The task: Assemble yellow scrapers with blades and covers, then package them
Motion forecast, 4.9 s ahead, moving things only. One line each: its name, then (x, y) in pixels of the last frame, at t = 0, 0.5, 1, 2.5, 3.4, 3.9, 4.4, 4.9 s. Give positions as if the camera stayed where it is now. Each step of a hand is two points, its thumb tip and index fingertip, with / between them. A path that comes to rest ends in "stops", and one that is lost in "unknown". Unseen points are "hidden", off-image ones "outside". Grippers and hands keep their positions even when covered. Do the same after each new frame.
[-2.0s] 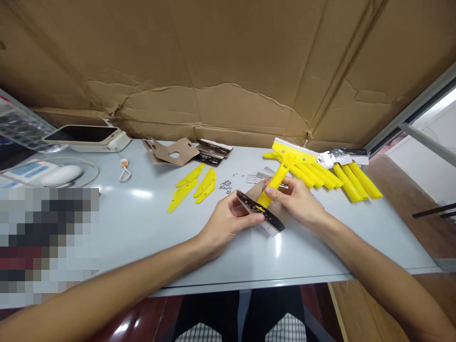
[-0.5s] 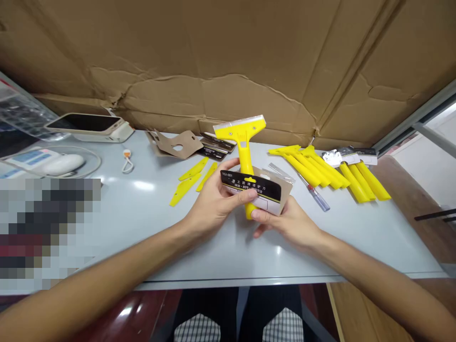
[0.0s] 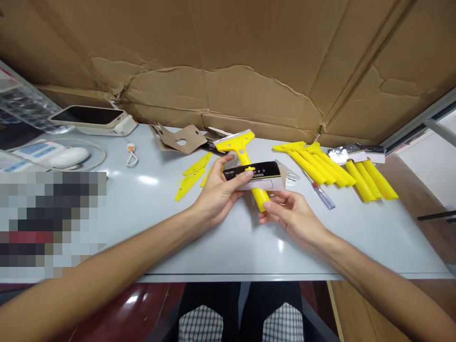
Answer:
yellow scraper with fitted blade: (252, 176) (272, 192) (258, 188) (284, 194) (276, 225) (266, 217) stops
black and white packaging card: (255, 176) (277, 172) (247, 140) (247, 172) (271, 185) (268, 183) stops
left hand: (253, 170)/(240, 157) (258, 178)/(251, 185) (237, 150)/(227, 150) (248, 173)/(245, 164) (265, 180)/(274, 175) (253, 181)/(256, 176) (241, 179)/(245, 182) (238, 226)/(241, 203)
right hand: (261, 204)/(259, 192) (268, 210)/(265, 205) (263, 236)/(262, 224) (295, 209)/(294, 212) (280, 197)/(273, 186) (279, 194)/(272, 185) (281, 196)/(274, 183) (288, 230)/(293, 202)

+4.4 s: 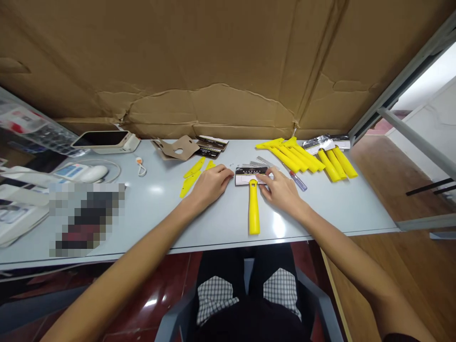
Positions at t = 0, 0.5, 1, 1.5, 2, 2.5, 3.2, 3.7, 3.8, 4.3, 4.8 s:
yellow scraper with fitted blade: (254, 202) (254, 202) (254, 202) (254, 202) (259, 204) (264, 196) (264, 196) (270, 198) (270, 199) (285, 210) (356, 221)
black and white packaging card: (252, 176) (252, 175) (252, 175) (252, 175) (258, 179) (250, 173) (248, 180) (251, 185) (254, 190) (270, 200) (342, 210)
left hand: (230, 176)/(234, 178) (231, 212)/(232, 195) (229, 212)/(231, 194) (239, 207)/(245, 195) (248, 187)/(256, 185) (249, 174)/(251, 163) (253, 180)/(256, 176) (255, 187)/(255, 169) (255, 189)/(257, 169) (261, 189)/(261, 177) (261, 189)/(262, 186)
right hand: (263, 185)/(257, 176) (271, 211)/(275, 190) (271, 211)/(275, 190) (256, 210)/(265, 203) (261, 215)/(261, 209) (272, 212)/(268, 197) (269, 200)/(258, 186) (275, 207)/(258, 194) (277, 210)/(259, 198) (293, 219)/(274, 208) (363, 233)/(343, 215)

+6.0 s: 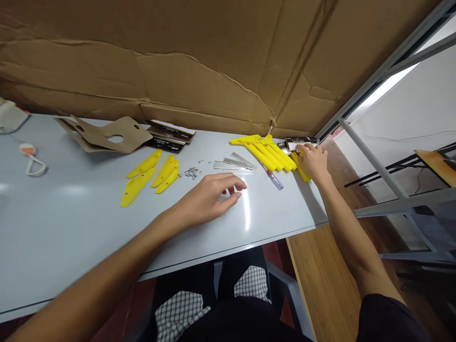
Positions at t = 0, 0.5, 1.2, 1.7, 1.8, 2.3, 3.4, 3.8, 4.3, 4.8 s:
yellow scraper handle body: (260, 155) (260, 155) (260, 155) (260, 155) (260, 154) (256, 153) (223, 192) (233, 194) (240, 214) (234, 201)
left hand: (238, 193)/(244, 193) (226, 184)/(233, 183) (219, 177)/(227, 177) (192, 157)/(200, 159) (194, 158)/(201, 160) (193, 158)/(202, 160) (209, 167)/(212, 161) (189, 152)/(191, 154) (200, 170)/(205, 171) (205, 175)/(210, 178)
right hand: (301, 155)/(298, 148) (284, 170)/(283, 167) (268, 181)/(269, 181) (268, 164)/(271, 164) (268, 164)/(272, 162) (261, 161)/(267, 168) (219, 193)/(221, 186) (224, 194)/(234, 190) (233, 219)/(242, 213) (225, 196)/(231, 195)

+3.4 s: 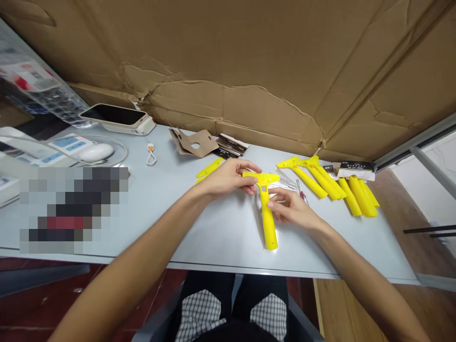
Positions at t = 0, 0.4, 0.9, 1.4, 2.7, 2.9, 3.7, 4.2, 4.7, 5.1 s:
yellow scraper handle body: (266, 207) (276, 211) (281, 234) (275, 219) (274, 230) stops
thin metal blade: hidden hidden hidden hidden hidden hidden hidden (267, 181) (268, 183) (264, 172)
left hand: (259, 180)/(261, 175) (244, 164)/(244, 165) (248, 180)/(252, 183) (252, 186)/(255, 190) (250, 174)/(257, 173) (263, 176)/(268, 173) (261, 177)/(264, 179) (255, 176)/(263, 176) (257, 180)/(264, 179) (262, 186)/(263, 180)
right hand: (263, 207)/(264, 200) (267, 209)/(276, 207) (272, 237)/(280, 233) (269, 211)/(272, 211) (264, 223)/(271, 224) (264, 228)/(272, 225) (266, 230)/(275, 227) (267, 229)/(275, 226) stops

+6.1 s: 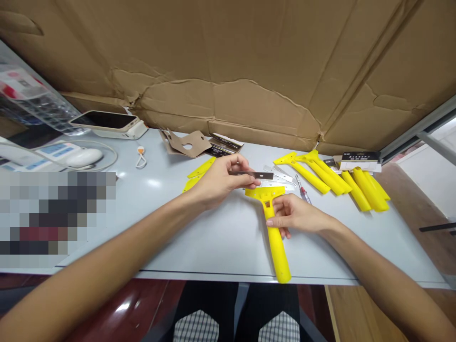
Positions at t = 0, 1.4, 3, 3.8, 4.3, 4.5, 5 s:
yellow scraper handle body: (274, 231) (274, 231) (275, 225) (277, 223) (279, 215) stops
thin metal blade: (256, 175) (263, 187) (271, 180) (273, 180) stops
yellow plastic blade cover: hidden hidden (213, 177) (213, 177) (213, 177) (213, 177) (217, 162)
left hand: (257, 178)/(249, 170) (267, 187)/(266, 190) (261, 183)/(263, 190) (255, 175)/(255, 181) unknown
right hand: (264, 226)/(271, 221) (265, 227)/(261, 207) (280, 180)/(277, 191) (281, 186)/(280, 191) (284, 181)/(285, 186) stops

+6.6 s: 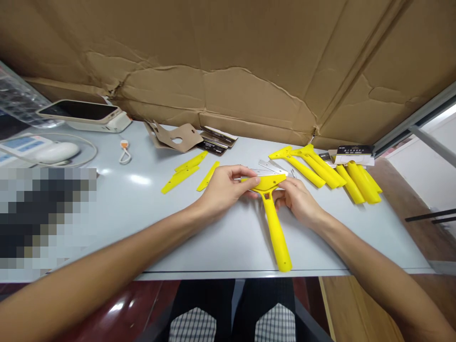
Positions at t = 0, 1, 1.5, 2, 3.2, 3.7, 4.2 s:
yellow scraper handle body: (274, 220) (276, 220) (278, 222) (279, 219) (288, 214) stops
yellow plastic blade cover: (264, 181) (265, 182) (264, 185) (265, 181) (271, 180) (270, 181) (274, 180)
left hand: (268, 180)/(257, 178) (265, 182)/(260, 176) (267, 188)/(263, 179) (265, 184)/(266, 177) (263, 185)/(260, 176) (263, 185)/(261, 176) (259, 178)/(263, 176)
right hand: (272, 182)/(268, 187) (272, 179)/(273, 192) (270, 183)/(274, 193) (268, 185)/(268, 186) (272, 184)/(273, 185) (268, 184)/(266, 200) (272, 184)/(269, 201)

